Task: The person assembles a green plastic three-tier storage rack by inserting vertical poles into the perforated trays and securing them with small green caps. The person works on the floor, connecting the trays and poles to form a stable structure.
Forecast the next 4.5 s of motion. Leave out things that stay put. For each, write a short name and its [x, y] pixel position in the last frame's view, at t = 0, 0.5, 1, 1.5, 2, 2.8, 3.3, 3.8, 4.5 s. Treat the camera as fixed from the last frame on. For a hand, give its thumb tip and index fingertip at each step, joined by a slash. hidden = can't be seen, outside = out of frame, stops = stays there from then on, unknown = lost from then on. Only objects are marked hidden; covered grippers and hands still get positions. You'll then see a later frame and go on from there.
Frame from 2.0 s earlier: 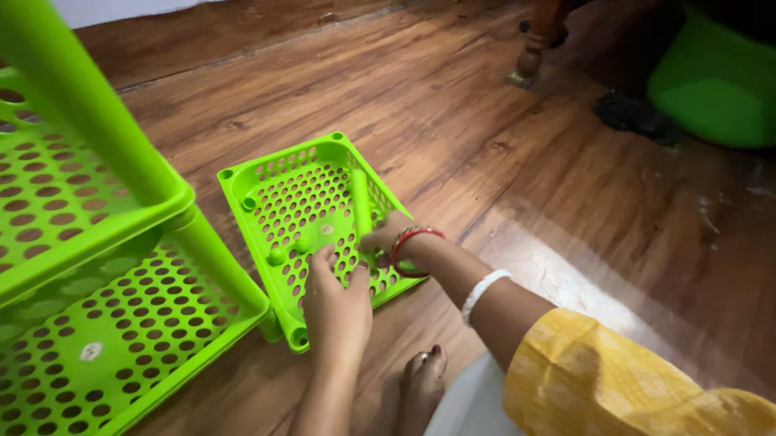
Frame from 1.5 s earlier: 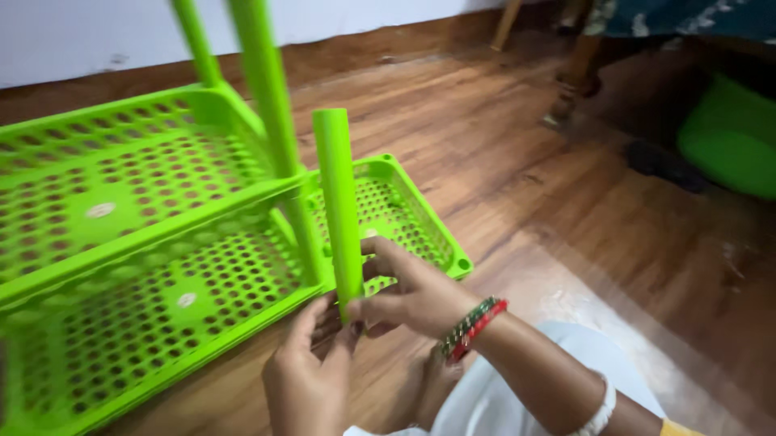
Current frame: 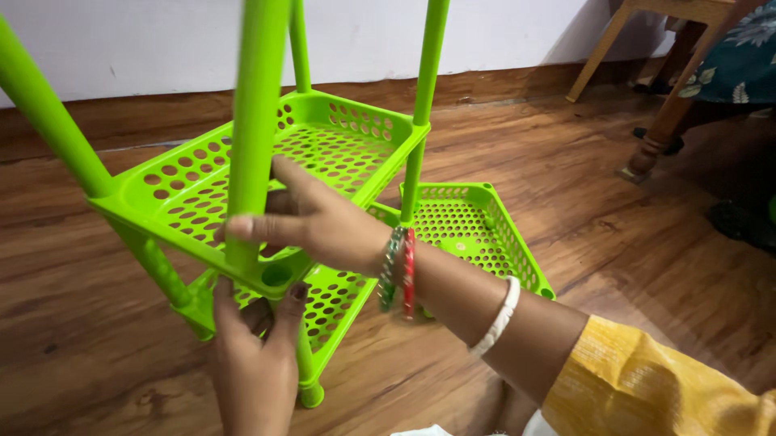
green plastic pole: [255, 121] [244, 136] [215, 159] [207, 164] [221, 170] [210, 186] [219, 180] [220, 181] [201, 193]
left hand: [299, 288]/[242, 264] [270, 295]/[237, 270] [269, 297]/[243, 278] [278, 301]/[237, 278] [262, 307]/[225, 282] [304, 288]/[291, 271] [330, 303]/[330, 289] [380, 311]/[389, 304] [454, 317]/[453, 311]
right hand: [238, 225]/[236, 165] [256, 273]/[252, 206] [247, 294]/[278, 246] [245, 277]/[248, 222] [229, 290]/[222, 209] [173, 222]/[191, 235] [187, 210]/[167, 206] [187, 218]/[218, 240] [164, 216]/[178, 233]

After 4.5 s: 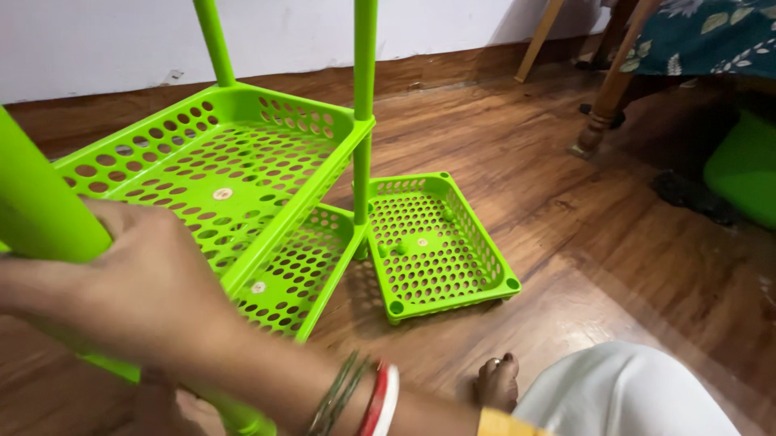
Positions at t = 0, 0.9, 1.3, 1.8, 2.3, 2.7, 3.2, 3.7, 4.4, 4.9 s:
green plastic pole: [61, 230] [43, 203] [50, 196] outside [43, 210] outside [11, 201] outside outside [3, 204]
green plastic tiered rack: [224, 212] [217, 213] [234, 211] [219, 203] [230, 208] [225, 201] [235, 209] [232, 206] [178, 229] [178, 229]
left hand: [425, 322]/[424, 315] [162, 347]/[181, 310] [169, 353]/[189, 318] [171, 350]/[194, 318] [177, 355]/[202, 317] [169, 359]/[198, 319] [157, 361]/[195, 331] [145, 374]/[191, 332] [21, 252]/outside [19, 264]/[27, 205]
right hand: outside/[34, 289] outside/[7, 300] outside outside/[40, 310] outside outside/[46, 308] outside outside [101, 202]/[43, 164] [60, 243]/[40, 217]

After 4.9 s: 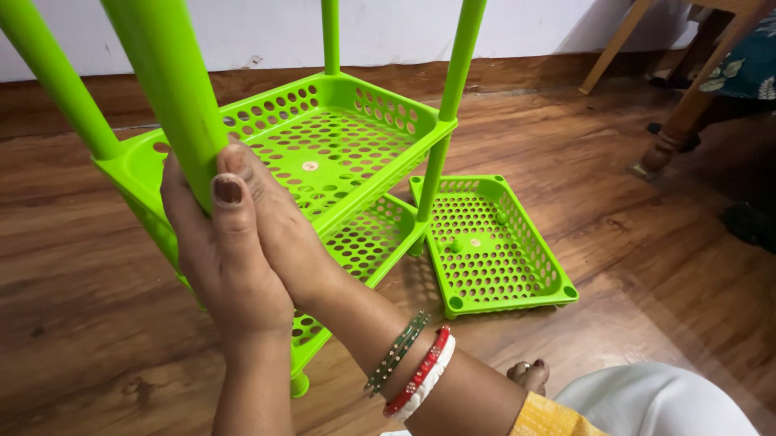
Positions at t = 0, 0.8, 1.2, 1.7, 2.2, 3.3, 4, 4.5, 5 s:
green plastic pole: [200, 145] [202, 144] [199, 130] [175, 120] [175, 107] [188, 95] [196, 104] [191, 104] [193, 113]
green plastic tiered rack: [308, 184] [308, 184] [305, 181] [308, 176] [302, 170] [304, 181] [306, 176] stops
left hand: [224, 186]/[210, 149] [225, 187]/[213, 149] [272, 221]/[212, 207] [263, 229]/[226, 222] [261, 234]/[236, 229] [276, 213]/[245, 214] [269, 214]/[240, 210] [266, 214]/[234, 207] [265, 214]/[231, 196]
right hand: [231, 180]/[204, 161] [227, 178]/[201, 159] [210, 149]/[184, 138] [80, 119]/[128, 173] [67, 49]/[171, 112] [73, 40]/[128, 96] [93, 67]/[117, 106] [116, 106]/[152, 144] [126, 147]/[178, 166]

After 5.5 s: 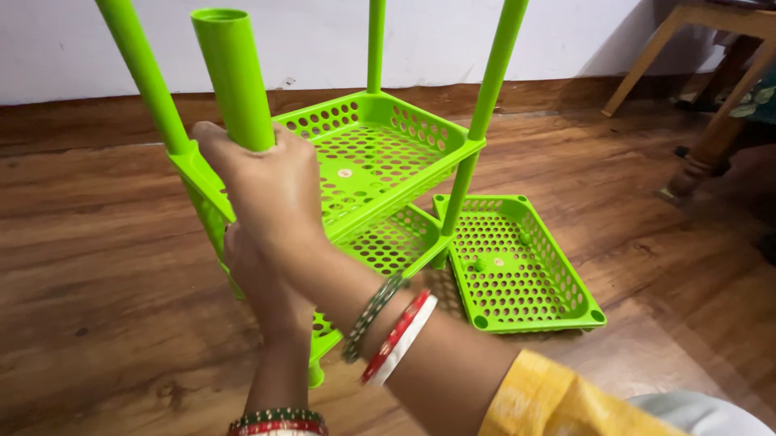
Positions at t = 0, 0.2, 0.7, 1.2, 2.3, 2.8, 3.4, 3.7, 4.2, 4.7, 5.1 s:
green plastic pole: [251, 139] [250, 131] [250, 139] [252, 130] [251, 142] [253, 137] [248, 140] [249, 136] [243, 148] [235, 147] [237, 155]
left hand: [296, 222]/[270, 216] [295, 224]/[273, 215] [284, 226]/[252, 215] [303, 225]/[272, 215] [302, 220]/[271, 215] [305, 224]/[273, 218] [300, 230]/[271, 217] [296, 225]/[269, 219] [259, 230]/[224, 190] [286, 168]/[272, 183] [288, 170]/[276, 188]
right hand: [192, 130]/[208, 158] [185, 138]/[220, 168] [195, 116]/[211, 151] [182, 138]/[245, 169] [188, 151]/[223, 185] [196, 152]/[222, 178] [195, 154]/[227, 176] [185, 131]/[223, 175] [300, 187]/[305, 204] [297, 210]/[311, 230] [300, 212]/[308, 226]

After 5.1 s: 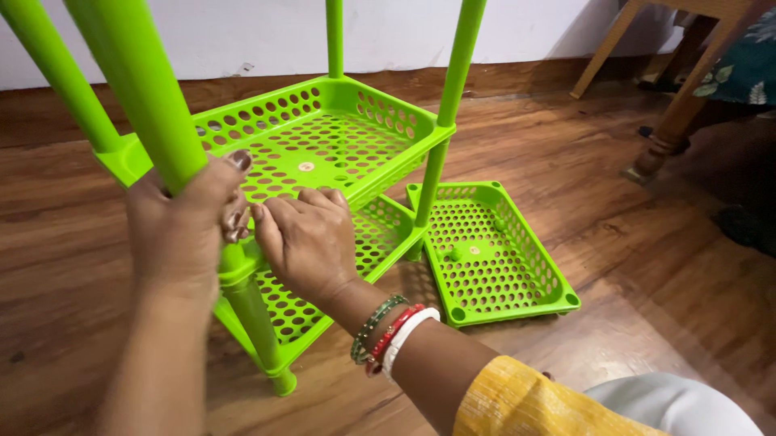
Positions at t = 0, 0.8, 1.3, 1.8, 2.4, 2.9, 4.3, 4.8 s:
green plastic pole: [173, 145] [175, 160] [174, 155] [164, 136] [164, 147] [158, 138] [158, 151] [161, 147]
left hand: [237, 161]/[224, 183] [240, 180]/[225, 194] [245, 194]/[232, 208] [227, 126]/[221, 149] [215, 139]/[207, 149] [218, 165]/[209, 171] [241, 181]/[230, 196] [230, 148]/[219, 177]

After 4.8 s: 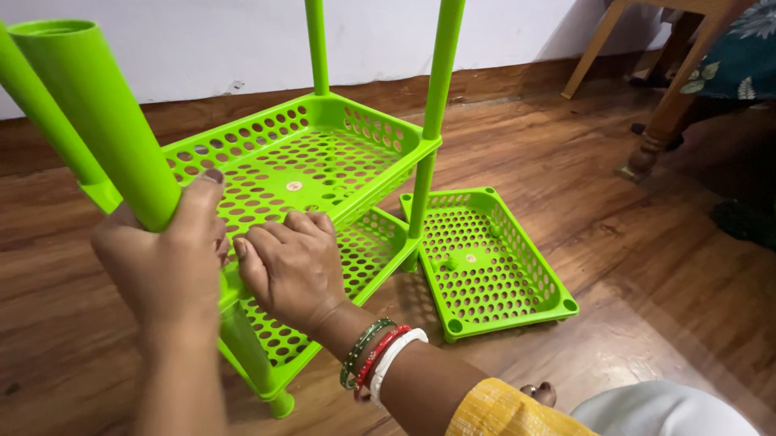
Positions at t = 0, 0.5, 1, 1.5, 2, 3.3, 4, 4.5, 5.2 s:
green plastic pole: [139, 182] [135, 180] [144, 175] [141, 177] [145, 188] [161, 177] [157, 173] [145, 172] [132, 165]
left hand: [211, 178]/[200, 208] [211, 197]/[195, 211] [225, 218]/[212, 235] [209, 187]/[196, 212] [208, 193]/[158, 206] [226, 197]/[215, 208] [219, 202]/[215, 212] [213, 175]/[195, 189] [190, 148]/[169, 161]
right hand: [238, 244]/[250, 252] [240, 245]/[251, 250] [241, 244]/[249, 243] [239, 246]/[250, 250] [235, 254]/[246, 250] [249, 272]/[241, 261] [246, 265]/[244, 256] [242, 263]/[241, 251] [233, 263]/[234, 255]

